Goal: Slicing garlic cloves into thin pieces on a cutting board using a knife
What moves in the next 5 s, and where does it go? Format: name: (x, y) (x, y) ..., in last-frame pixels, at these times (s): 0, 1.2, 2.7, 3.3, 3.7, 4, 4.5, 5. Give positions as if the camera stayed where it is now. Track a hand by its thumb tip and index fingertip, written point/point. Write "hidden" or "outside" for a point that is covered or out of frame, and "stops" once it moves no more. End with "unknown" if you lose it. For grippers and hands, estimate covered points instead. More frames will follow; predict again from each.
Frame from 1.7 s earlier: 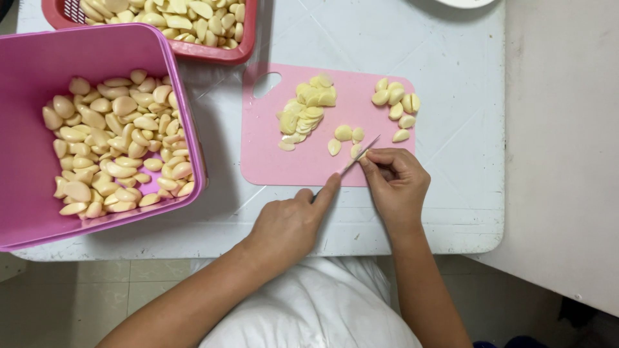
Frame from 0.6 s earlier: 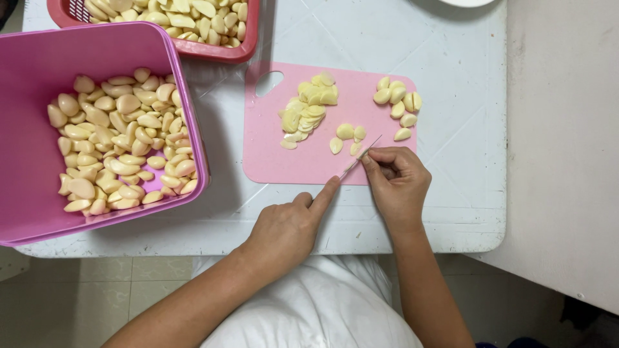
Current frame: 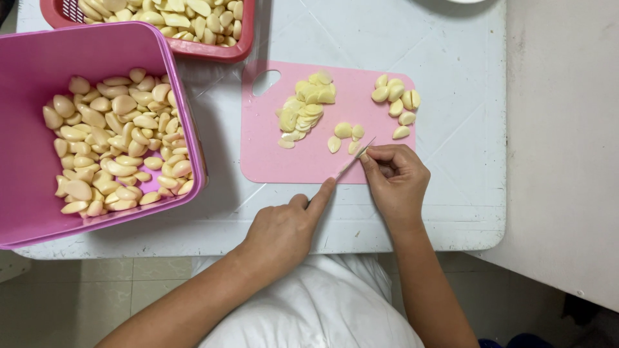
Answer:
small kitchen knife: (347, 166) (349, 165) (349, 164) (330, 161) (317, 162) (331, 155) (332, 152) (338, 160)
peeled garlic clove: (380, 94) (380, 94) (380, 94) (380, 94) (380, 94) (380, 94) (378, 95) (364, 152)
left hand: (302, 217)/(327, 181) (306, 215)/(330, 180) (304, 217)/(329, 178) (300, 200)/(315, 158) (303, 193)/(310, 161) (303, 195)/(310, 163) (301, 194)/(313, 163) (308, 196)/(321, 167)
right hand: (365, 155)/(370, 153) (365, 155)/(370, 156) (364, 157)/(370, 155) (357, 157)/(364, 147) (231, 22)/outside (388, 47)/(390, 13) (383, 103)/(376, 88) (367, 155)/(367, 142)

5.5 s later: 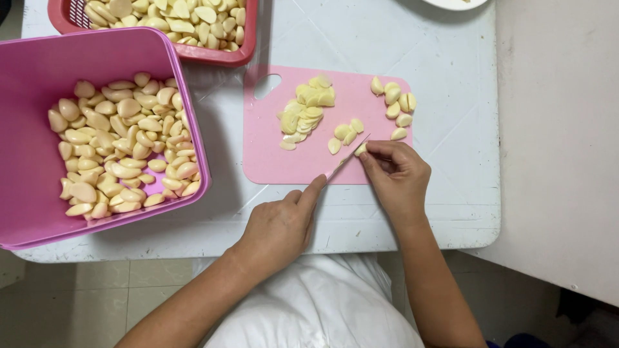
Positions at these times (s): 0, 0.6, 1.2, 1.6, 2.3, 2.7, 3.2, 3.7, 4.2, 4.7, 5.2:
small kitchen knife: (339, 166) (340, 165) (343, 162) (344, 162) (342, 161) (346, 161) (347, 159) (339, 163) (342, 163) (341, 162) (348, 156)

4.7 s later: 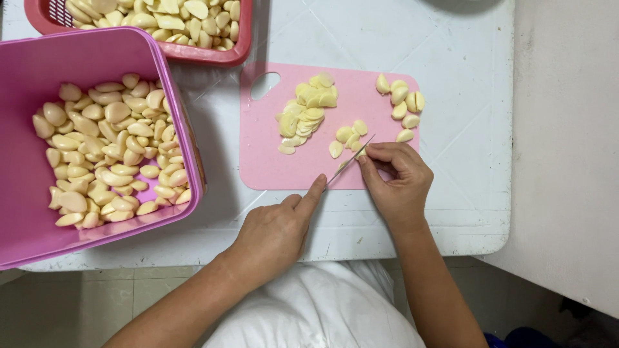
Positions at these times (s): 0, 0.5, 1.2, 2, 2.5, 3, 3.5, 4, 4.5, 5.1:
left hand: (299, 217)/(321, 177) (306, 212)/(326, 173) (298, 216)/(319, 176) (300, 220)/(319, 180) (302, 217)/(322, 177) (303, 212)/(325, 172) (299, 215)/(321, 175) (309, 205)/(327, 169) (300, 219)/(322, 177) (299, 214)/(320, 175)

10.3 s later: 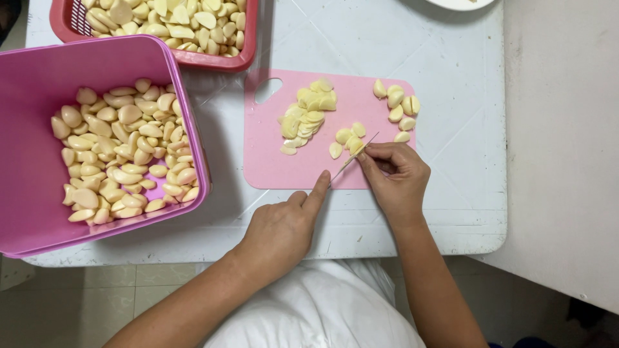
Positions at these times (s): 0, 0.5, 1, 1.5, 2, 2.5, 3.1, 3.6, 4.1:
left hand: (301, 213)/(323, 175) (299, 214)/(322, 174) (307, 205)/(326, 169) (311, 208)/(330, 169) (300, 216)/(320, 177) (298, 219)/(318, 180) (306, 211)/(324, 174) (313, 203)/(331, 168) (307, 209)/(319, 176)

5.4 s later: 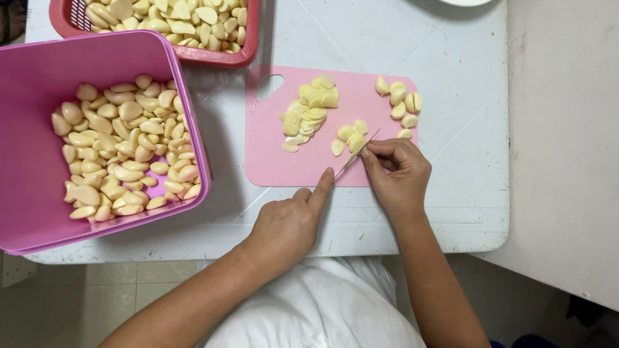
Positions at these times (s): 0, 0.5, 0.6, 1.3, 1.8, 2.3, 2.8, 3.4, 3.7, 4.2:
left hand: (307, 209)/(325, 173) (314, 200)/(331, 163) (311, 204)/(329, 166) (299, 220)/(319, 181) (307, 211)/(324, 173) (304, 208)/(319, 172) (307, 205)/(324, 168) (304, 208)/(323, 170) stops

